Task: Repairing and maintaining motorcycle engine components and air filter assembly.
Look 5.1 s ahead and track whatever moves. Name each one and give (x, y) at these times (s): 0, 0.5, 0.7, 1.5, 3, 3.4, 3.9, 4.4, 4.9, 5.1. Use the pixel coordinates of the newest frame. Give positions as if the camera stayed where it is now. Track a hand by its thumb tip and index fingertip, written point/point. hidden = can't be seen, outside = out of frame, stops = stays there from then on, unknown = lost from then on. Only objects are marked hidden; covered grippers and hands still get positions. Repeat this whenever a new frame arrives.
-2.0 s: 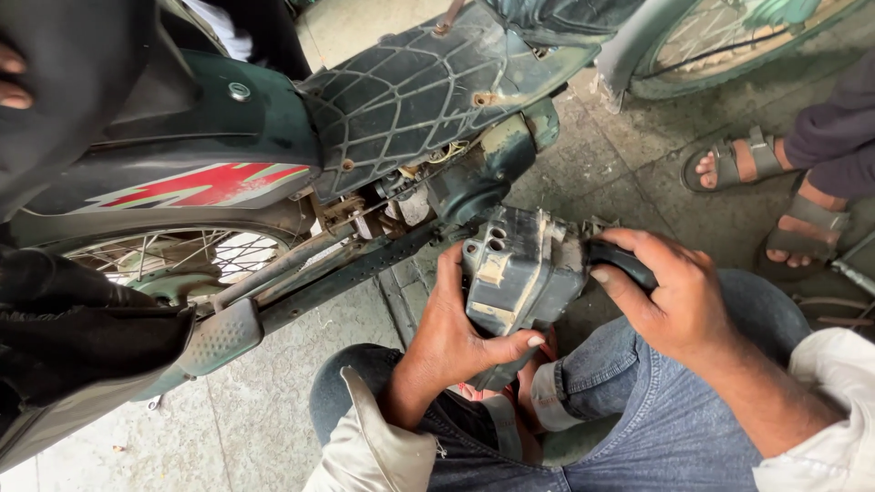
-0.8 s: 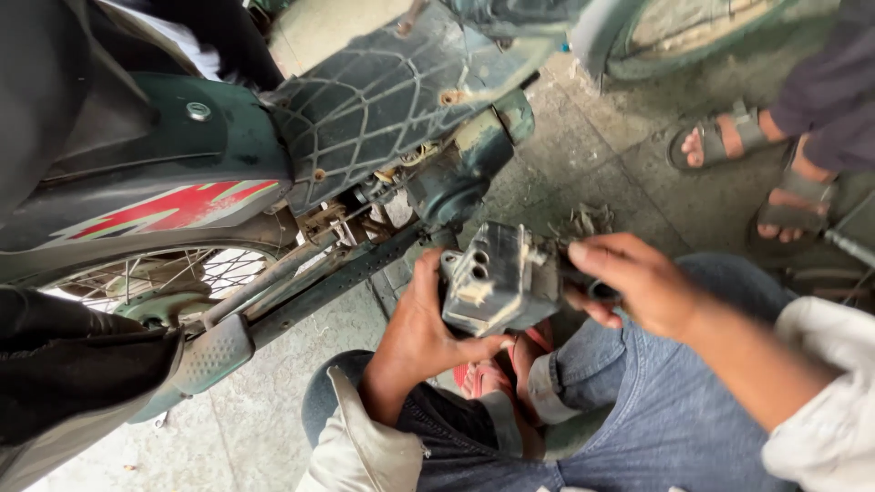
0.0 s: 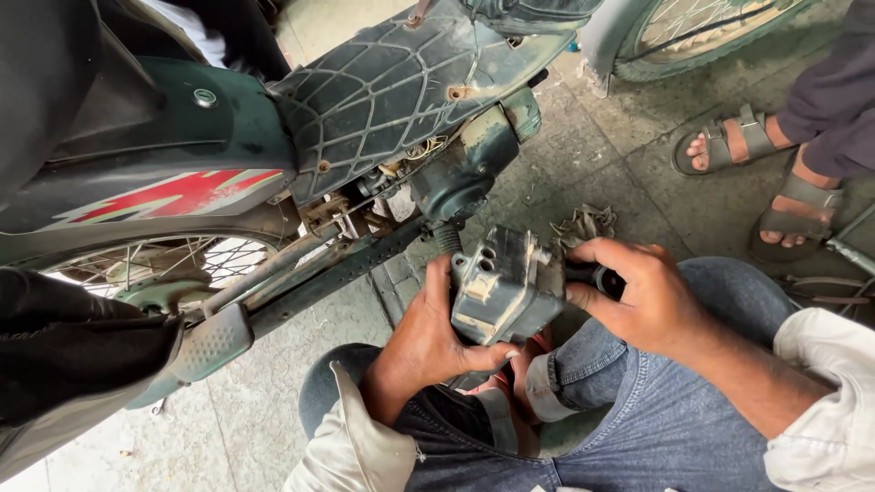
black plastic air filter box: (506, 284) (502, 287) (494, 278) (305, 244) (327, 223) (326, 221) (327, 232) (322, 233) (317, 227) (320, 226)
left hand: (514, 354)/(455, 251) (508, 355)/(453, 256) (502, 347)/(447, 250) (327, 290)/(259, 247) (338, 262)/(276, 213) (337, 252)/(270, 205) (335, 249)/(261, 217) (334, 247)/(261, 217) stops
right hand: (564, 291)/(572, 261) (563, 300)/(559, 266) (567, 293)/(571, 245) (417, 260)/(381, 214) (405, 240)/(400, 216) (377, 249)/(372, 230) (376, 220)/(374, 222) (371, 215)/(366, 207) (363, 204)/(360, 201) (364, 202)/(362, 203)

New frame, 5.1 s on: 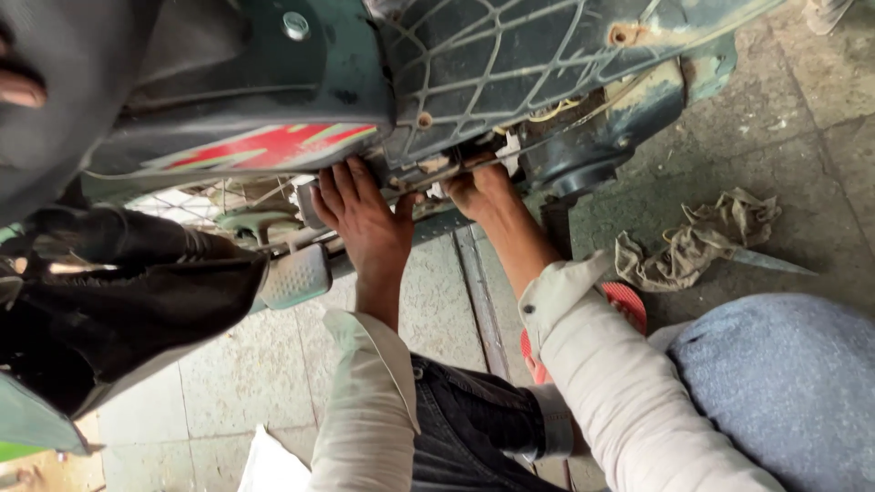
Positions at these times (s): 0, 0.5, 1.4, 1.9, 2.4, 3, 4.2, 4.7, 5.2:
black plastic air filter box: (406, 172) (389, 177) (362, 170) (345, 189) (411, 161) (335, 142) (349, 173) stops
left hand: (418, 195)/(346, 158) (414, 194)/(342, 157) (401, 157)/(339, 168) (370, 167)/(331, 205) (395, 175)/(421, 158) (331, 166)/(337, 161) (365, 181)/(383, 169) stops
right hand: (456, 145)/(454, 147) (466, 160)/(457, 159) (679, 181)/(653, 154) outside outside (808, 396)/(802, 389) unknown

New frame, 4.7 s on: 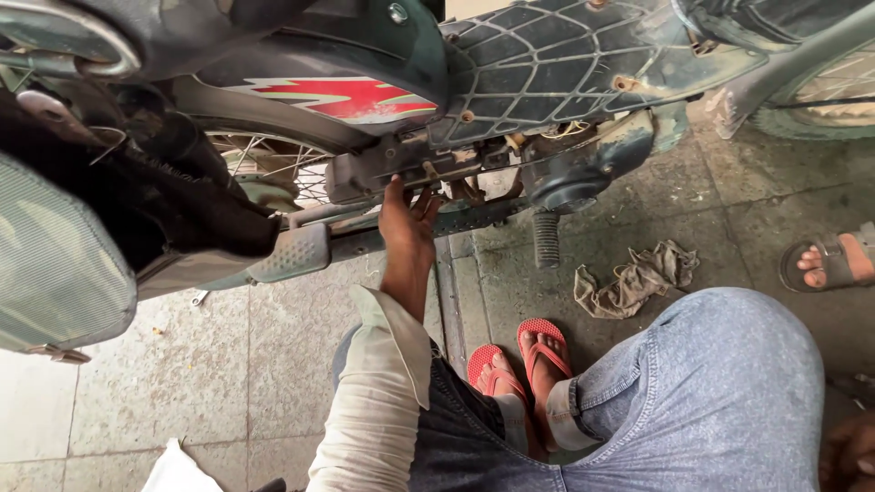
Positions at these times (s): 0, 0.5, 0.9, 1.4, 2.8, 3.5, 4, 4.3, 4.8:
black plastic air filter box: (386, 167) (388, 169) (386, 169) (384, 167) (382, 147) (373, 166) (388, 186) stops
small metal bolts: hidden hidden hidden hidden hidden (836, 357) (666, 244) (583, 247) (591, 253)
left hand: (394, 179)/(403, 176) (396, 179)/(403, 179) (396, 181)/(402, 180) (395, 178)/(403, 177) (370, 158)/(387, 154) (386, 178)/(390, 181) (614, 291)/(607, 269) (587, 278)/(554, 266) (572, 286)/(556, 272)

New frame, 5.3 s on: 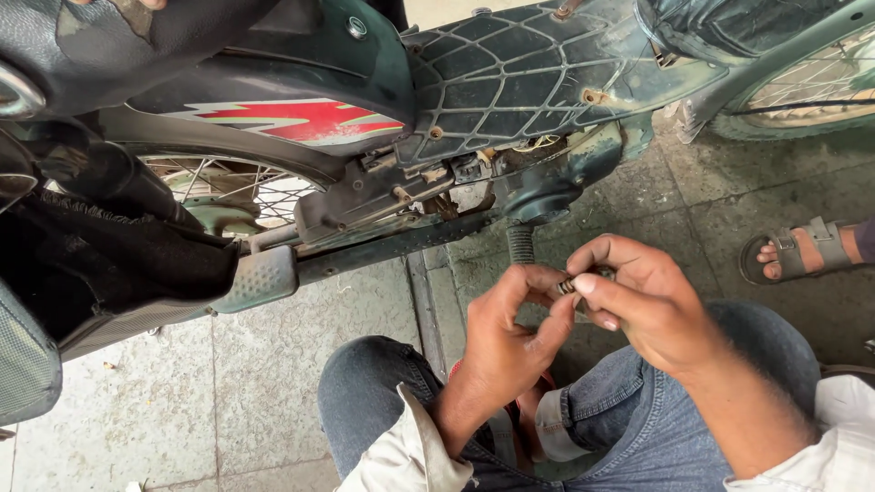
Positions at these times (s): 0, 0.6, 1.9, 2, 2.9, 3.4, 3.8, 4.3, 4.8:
small metal bolts: (566, 287) (566, 283) (518, 261) (509, 251) (460, 215) (427, 211) (429, 205) (443, 206) (441, 209)
red oil can with spout: hidden hidden hidden hidden (583, 2) (701, 151) (614, 282) (605, 269) (606, 272)
left hand: (574, 299)/(560, 283) (571, 296)/(556, 279) (525, 260)/(509, 260) (518, 250)/(507, 247) (455, 218)/(453, 220) (413, 211)/(422, 200) (415, 205)/(423, 193) (428, 205)/(441, 195) (429, 205)/(442, 197)
right hand: (589, 279)/(573, 271) (584, 273)/(577, 271) (608, 244)/(581, 221) (617, 235)/(589, 213) (500, 53)/outside (796, 165)/(787, 178) (693, 230)/(688, 230) (670, 231)/(677, 221) (670, 232)/(683, 229)

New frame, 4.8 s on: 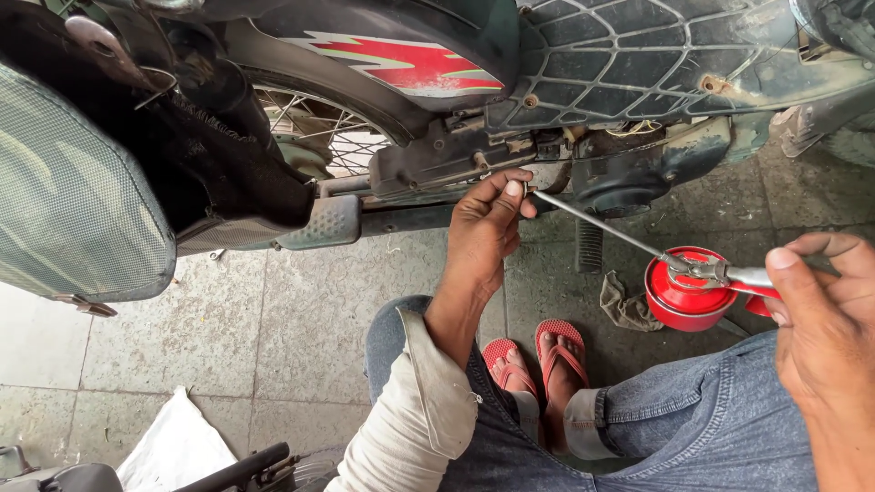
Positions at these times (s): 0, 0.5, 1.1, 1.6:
right hand: (777, 260)/(794, 259) (783, 260)/(800, 260) (782, 259)/(803, 259) (796, 260)/(820, 257)

